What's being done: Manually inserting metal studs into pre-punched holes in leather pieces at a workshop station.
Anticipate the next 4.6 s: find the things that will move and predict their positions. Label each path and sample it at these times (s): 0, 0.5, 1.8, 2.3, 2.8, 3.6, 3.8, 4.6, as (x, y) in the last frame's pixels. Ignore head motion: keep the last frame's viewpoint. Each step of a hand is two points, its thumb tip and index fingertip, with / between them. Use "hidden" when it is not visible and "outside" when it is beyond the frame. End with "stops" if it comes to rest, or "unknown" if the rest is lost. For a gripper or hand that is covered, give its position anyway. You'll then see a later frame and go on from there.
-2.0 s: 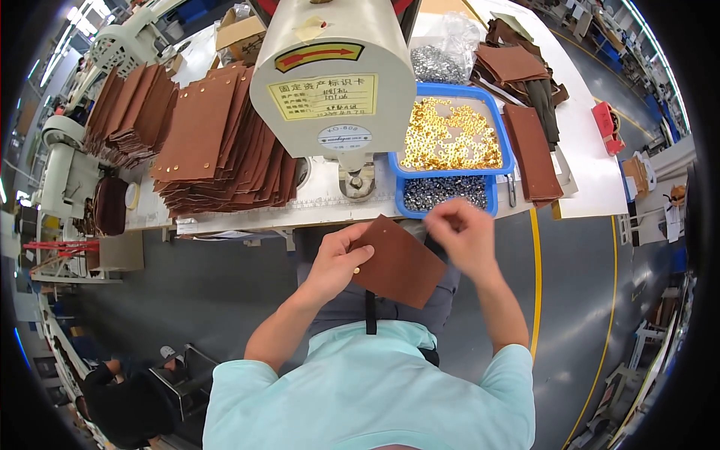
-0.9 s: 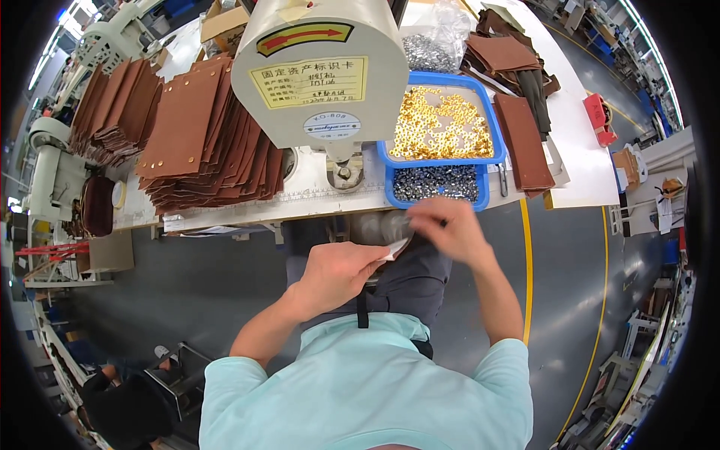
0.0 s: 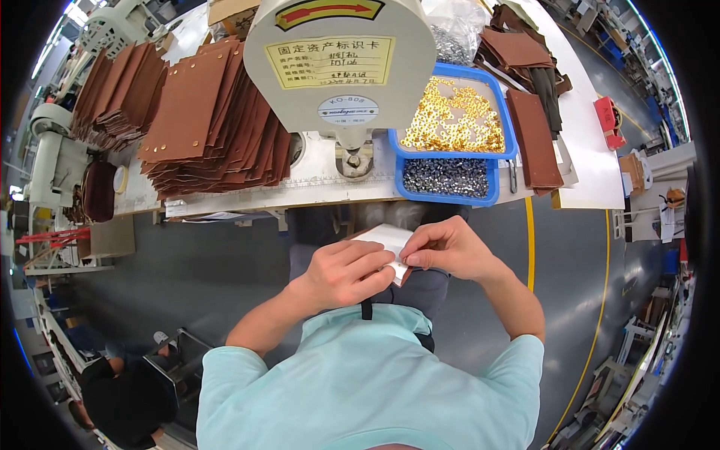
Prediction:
wide brown leather piece: (385, 247) (384, 250) (389, 264) (404, 243) (387, 233) (397, 255) (389, 264) (396, 257)
left hand: (384, 272)/(383, 269) (384, 272)/(383, 270) (388, 275)/(399, 240) (360, 241)/(357, 228) (375, 265)/(370, 243) (395, 235)/(397, 212) (395, 236)/(400, 210) (393, 253)/(398, 235)
right hand: (409, 258)/(403, 255) (402, 268)/(399, 265) (398, 267)/(396, 261) (453, 136)/(452, 131) (446, 131)/(445, 124) (409, 227)/(408, 221) (405, 230)/(406, 224) (401, 245)/(408, 237)

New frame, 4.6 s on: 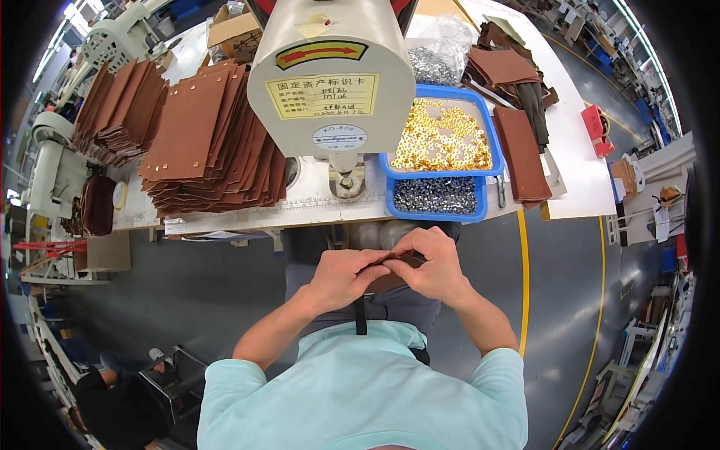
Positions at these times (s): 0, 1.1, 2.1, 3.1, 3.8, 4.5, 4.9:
wide brown leather piece: (388, 273) (387, 283) (406, 291) (389, 310) (361, 281) (403, 293) (384, 290)
left hand: (384, 270)/(389, 252) (388, 269)/(389, 240) (384, 284)/(391, 275) (383, 310)/(386, 307) (377, 308)/(384, 302) (390, 298)/(389, 290) (396, 303)/(396, 282)
right hand: (392, 262)/(399, 254) (397, 267)/(402, 257) (438, 194)/(438, 189) (403, 301)/(397, 297) (397, 302)/(394, 299) (398, 308)/(400, 292) (396, 297)/(397, 286)

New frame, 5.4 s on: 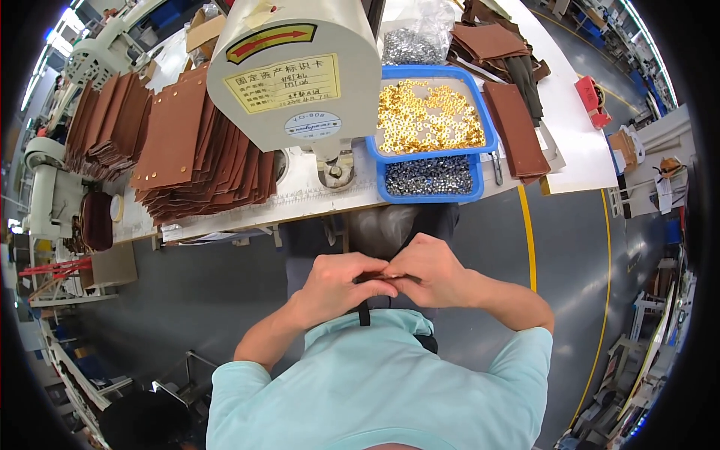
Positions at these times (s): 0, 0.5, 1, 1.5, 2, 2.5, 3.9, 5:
wide brown leather piece: (380, 277) (364, 253) (365, 254) (375, 269) (376, 261) (387, 253) (383, 278) (376, 271)
left hand: (390, 290)/(388, 263) (355, 259)/(365, 241) (355, 245)/(355, 219) (371, 254)/(377, 241) (375, 269)/(376, 253) (369, 265)/(369, 260) (371, 277)/(376, 275) (382, 280)/(385, 262)
right hand: (390, 286)/(387, 275) (432, 127)/(434, 120) (429, 149)/(431, 143) (383, 250)/(386, 239) (381, 263)/(388, 258) (423, 186)/(422, 178) (391, 266)/(378, 263) (387, 269)/(381, 254)

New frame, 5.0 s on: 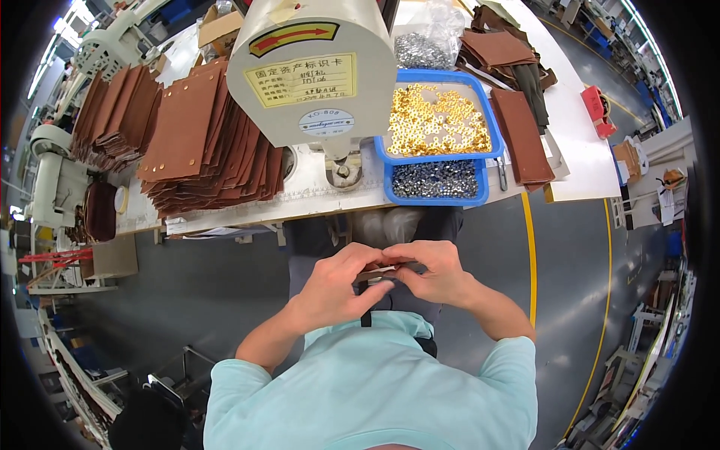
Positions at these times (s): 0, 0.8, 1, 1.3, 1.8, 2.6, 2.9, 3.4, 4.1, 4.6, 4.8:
wide brown leather piece: (380, 271) (386, 257) (375, 248) (395, 276) (154, 159) (171, 120) stops
narrower brown leather piece: (522, 135) (522, 135) (522, 135) (522, 135) (522, 135) (513, 130) (517, 131) (523, 175) (384, 259) (375, 249) (364, 262)
left hand: (385, 280)/(389, 262) (367, 269)/(371, 257) (362, 276)/(368, 274) (377, 289)/(379, 263) (117, 164)/(122, 156) (272, 230)/(275, 234) (383, 290)/(380, 287) (405, 259)/(404, 228) (362, 238)/(363, 221) (366, 227)/(367, 212) (372, 232)/(375, 214)
right hand: (391, 270)/(385, 254) (404, 269)/(401, 260) (400, 266)/(395, 259) (404, 279)/(414, 266) (415, 267)/(412, 222) (510, 152)/(535, 140) (511, 158)/(533, 145) (499, 211)/(497, 199) (437, 137)/(438, 132) (443, 140)/(445, 139) (403, 213)/(408, 206)

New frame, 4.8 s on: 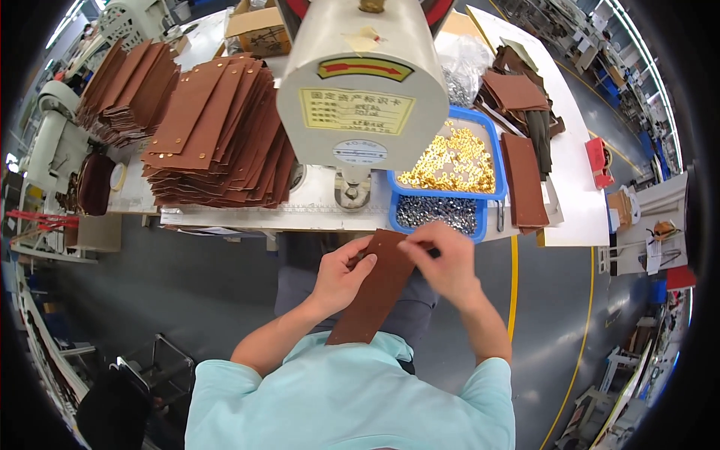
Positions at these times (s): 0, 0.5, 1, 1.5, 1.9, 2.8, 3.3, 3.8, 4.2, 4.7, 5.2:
narrower brown leather piece: (374, 287) (380, 301) (389, 299) (415, 280) (395, 288) (370, 274) (401, 307) (402, 300) (400, 277) (375, 277) (382, 294)
left hand: (375, 256)/(380, 239) (388, 270)/(395, 255) (387, 268)/(389, 257) (379, 281)/(385, 273) (378, 303)/(379, 299) (372, 304)/(377, 299) (374, 305)/(380, 302) (383, 303)/(401, 268) (368, 284)/(389, 252) (359, 263)/(365, 247) (378, 265)/(389, 262)
right hand: (410, 242)/(415, 237) (403, 268)/(404, 261) (405, 254)/(403, 249) (442, 217)/(444, 209) (428, 249)/(425, 244) (390, 302)/(387, 296) (383, 318)/(389, 300) (386, 303)/(385, 294) (459, 166)/(460, 158) (446, 180)/(446, 175) (393, 262)/(396, 256)

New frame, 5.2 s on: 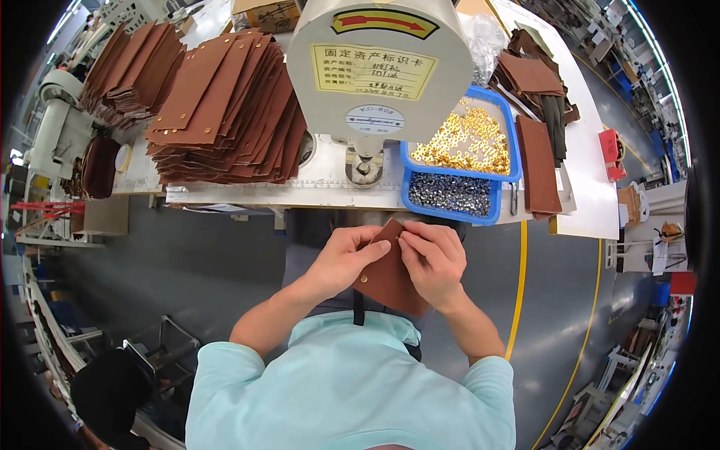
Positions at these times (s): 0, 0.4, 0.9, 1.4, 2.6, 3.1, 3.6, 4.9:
narrower brown leather piece: (390, 273) (391, 275) (405, 258) (395, 261) (393, 289) (393, 279) (395, 271) (396, 272)
left hand: (387, 243)/(398, 241) (389, 241)/(401, 243) (386, 261)/(389, 251) (378, 277)/(376, 277) (376, 287)/(381, 280) (386, 285)/(387, 274) (378, 276)/(384, 261) (341, 303)/(365, 280)
right hand: (403, 241)/(406, 234) (402, 246)/(405, 239) (439, 211)/(439, 197) (439, 192)/(440, 190) (404, 297)/(401, 287) (400, 288)/(401, 273) (399, 271)/(404, 262) (443, 255)/(441, 242)

